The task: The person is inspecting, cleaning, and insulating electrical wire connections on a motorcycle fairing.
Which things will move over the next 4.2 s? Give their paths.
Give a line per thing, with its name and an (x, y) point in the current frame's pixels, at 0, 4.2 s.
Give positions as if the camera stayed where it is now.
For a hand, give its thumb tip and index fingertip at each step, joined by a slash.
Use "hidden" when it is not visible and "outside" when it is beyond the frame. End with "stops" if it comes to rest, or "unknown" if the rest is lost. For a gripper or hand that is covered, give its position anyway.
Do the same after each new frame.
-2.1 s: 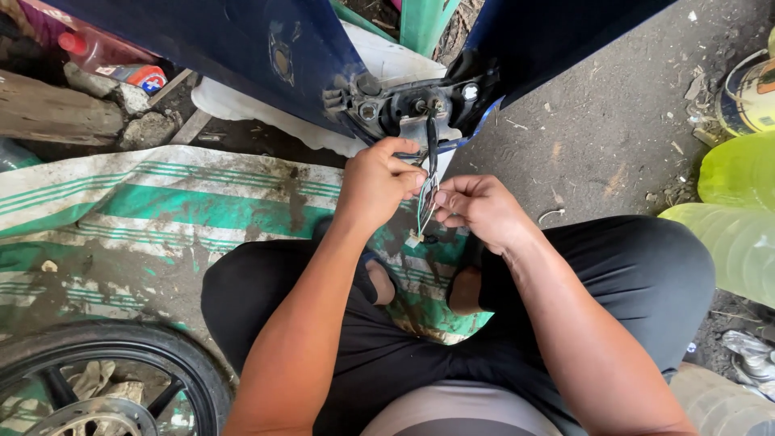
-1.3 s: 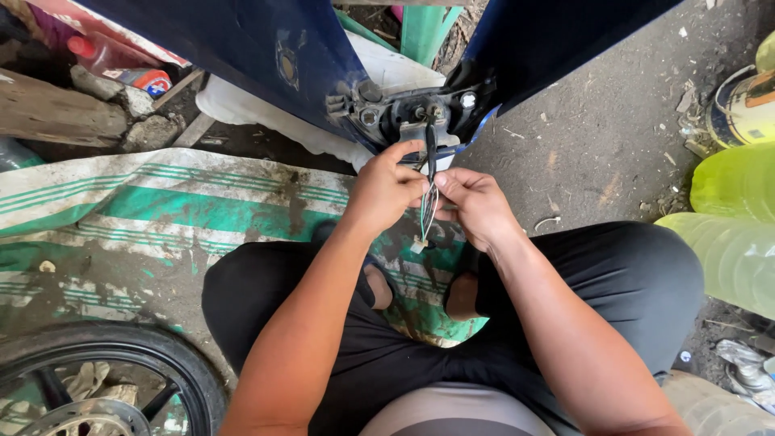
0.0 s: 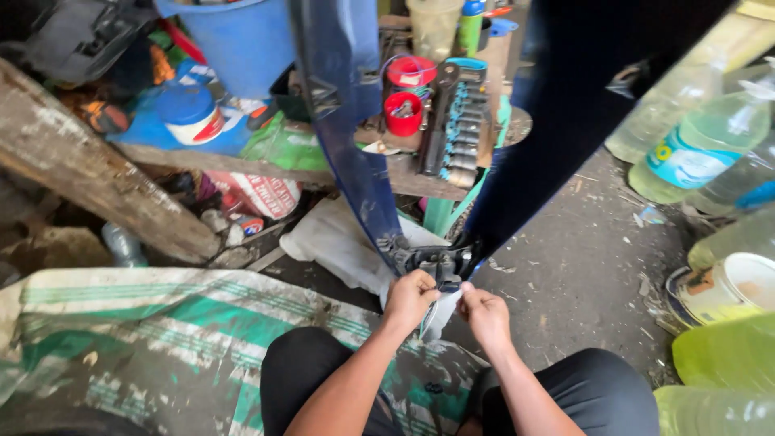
wire bundle with white connector: (436, 294) (425, 264)
left hand: (439, 296)/(433, 289) (443, 312)/(447, 304)
right hand: (464, 286)/(460, 309) (667, 208)/(683, 201)

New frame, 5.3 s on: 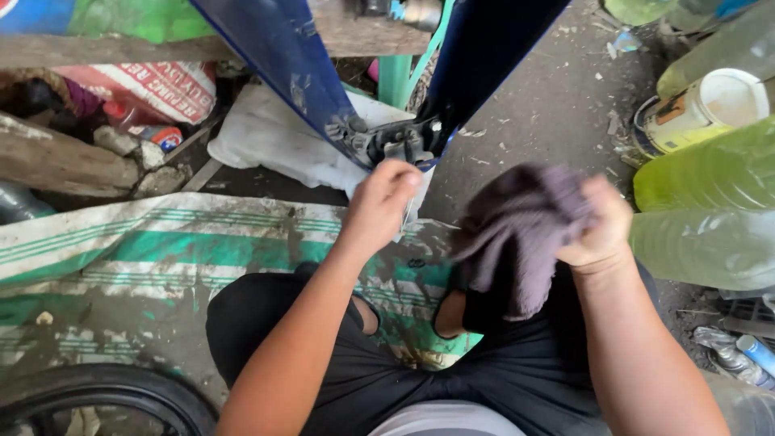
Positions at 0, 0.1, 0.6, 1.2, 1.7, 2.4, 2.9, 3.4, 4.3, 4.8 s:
wire bundle with white connector: (411, 167) (409, 187) (411, 186) (413, 163) (404, 173) (401, 175) (404, 157) (407, 153) (405, 165) (410, 184)
purple cloth rag: (523, 230) (536, 217) (423, 235) (407, 194) (447, 175) (425, 196) (416, 182) (417, 189) (417, 182) (428, 195)
left hand: (417, 181)/(415, 177) (392, 198)/(386, 191) (402, 221)/(404, 227) (402, 212)/(402, 222) (400, 207)/(404, 210) (395, 205)/(397, 203) (402, 212)/(403, 214) stops
right hand: (585, 186)/(557, 184) (578, 175)/(546, 176) (420, 219)/(413, 219) (409, 189)/(407, 199) (476, 164)/(466, 149) (452, 165)/(434, 142) (439, 159)/(422, 139) (437, 165)/(421, 149) (434, 160)/(420, 147) (440, 168)/(427, 158)

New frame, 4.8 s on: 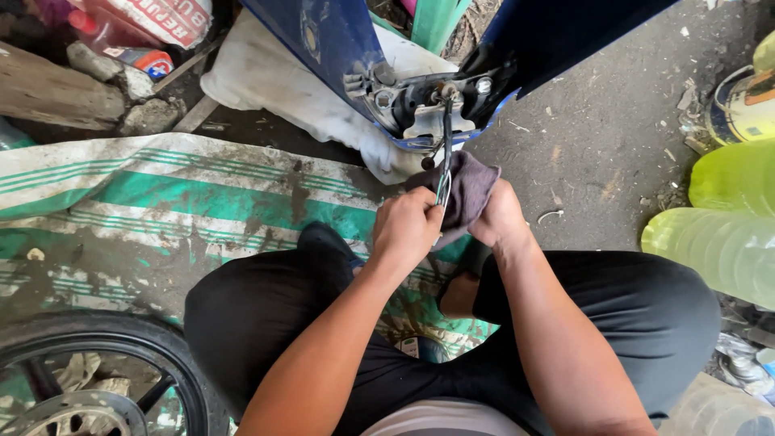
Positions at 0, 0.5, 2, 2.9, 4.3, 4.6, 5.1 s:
wire bundle with white connector: (444, 179) (439, 186) (430, 182) (432, 170) (431, 183) (433, 184) (437, 150)
left hand: (435, 212)/(433, 208) (431, 203)/(430, 199) (429, 195)/(429, 181) (428, 192)/(424, 183) (423, 198)/(421, 173) (428, 202)/(427, 167) (425, 202)/(426, 166)
right hand: (484, 165)/(469, 149) (478, 167)/(465, 155) (469, 171)/(459, 167) (453, 175)/(447, 169) (448, 187)/(442, 177) (450, 187)/(443, 178) (443, 189)/(437, 181)

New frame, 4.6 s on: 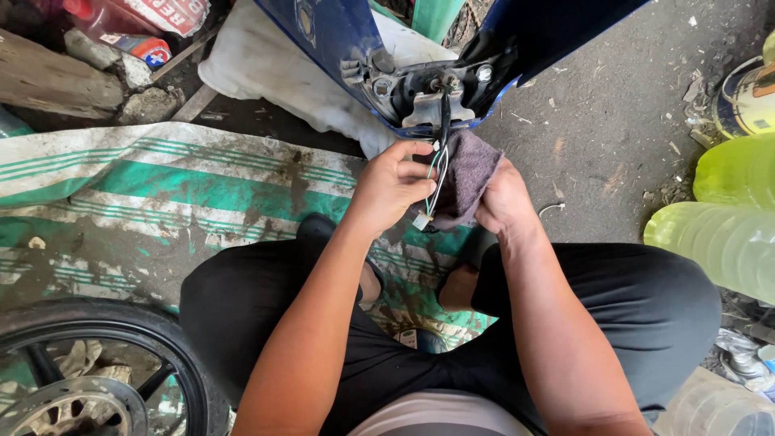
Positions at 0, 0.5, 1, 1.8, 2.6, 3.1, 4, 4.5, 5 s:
wire bundle with white connector: (437, 170) (441, 134) (442, 139) (434, 170) (440, 163) (439, 158) (462, 121) (457, 115) (468, 116)
purple cloth rag: (465, 177) (461, 168) (458, 173) (495, 172) (459, 199) (469, 192) (492, 177) (491, 171) (494, 171)
left hand: (431, 188)/(431, 152) (429, 188)/(430, 151) (430, 196)/(429, 159) (430, 196)/(413, 161) (434, 183)/(427, 160) (435, 196)/(424, 167) (448, 165)/(451, 148) (459, 168)/(450, 146) (459, 156)/(453, 148)
right hand: (454, 173)/(447, 164) (447, 175)/(441, 167) (456, 178)/(443, 171) (495, 168)/(485, 161) (462, 183)/(456, 178) (466, 182)/(453, 172) (489, 191)/(470, 179) (478, 180)/(462, 167) (474, 176)/(459, 165)

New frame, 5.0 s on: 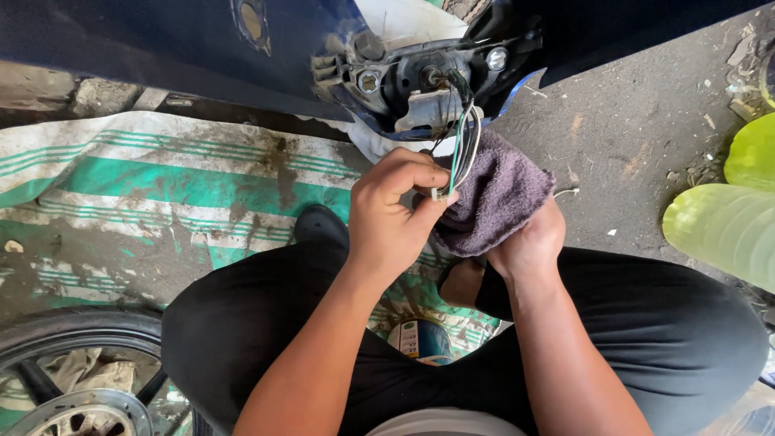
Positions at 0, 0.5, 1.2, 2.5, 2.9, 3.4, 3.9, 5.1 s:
wire bundle with white connector: (465, 142) (469, 141) (462, 141) (471, 144) (461, 123) (461, 149) (445, 159) (427, 177)
purple cloth rag: (496, 194) (489, 198) (485, 198) (482, 197) (471, 170) (546, 168) (463, 207) (425, 244)
left hand: (455, 187)/(447, 182) (452, 191)/(454, 180) (457, 192)/(444, 187) (439, 202)/(448, 200) (434, 221)/(444, 216) (452, 208)/(446, 195) (430, 227)/(433, 227) (432, 197)/(427, 180)
right hand: (473, 200)/(456, 186) (465, 196)/(451, 184) (466, 193)/(454, 182) (477, 181)/(468, 174) (474, 178)/(471, 169) (550, 168)/(543, 145) (447, 209)/(450, 201) (440, 225)/(435, 218)

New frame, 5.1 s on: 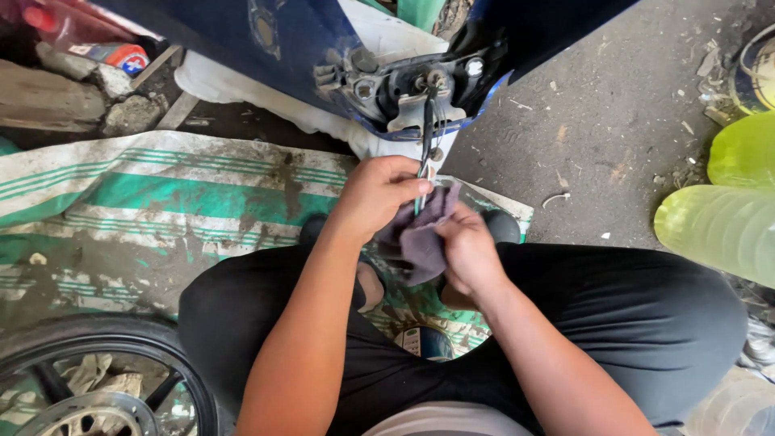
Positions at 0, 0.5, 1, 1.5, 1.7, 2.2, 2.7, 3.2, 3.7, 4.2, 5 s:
purple cloth rag: (424, 236) (468, 184) (451, 218) stops
left hand: (429, 191)/(425, 177) (437, 197)/(426, 172) (426, 197)/(429, 165) (425, 196)/(427, 164) (427, 195)/(427, 164) (423, 188)/(425, 167) (417, 189)/(417, 169) (419, 194)/(420, 165) stops
right hand: (438, 219)/(433, 211) (468, 167)/(484, 141) (444, 195)/(443, 194) (438, 189)/(439, 196) (441, 188)/(442, 197) stops

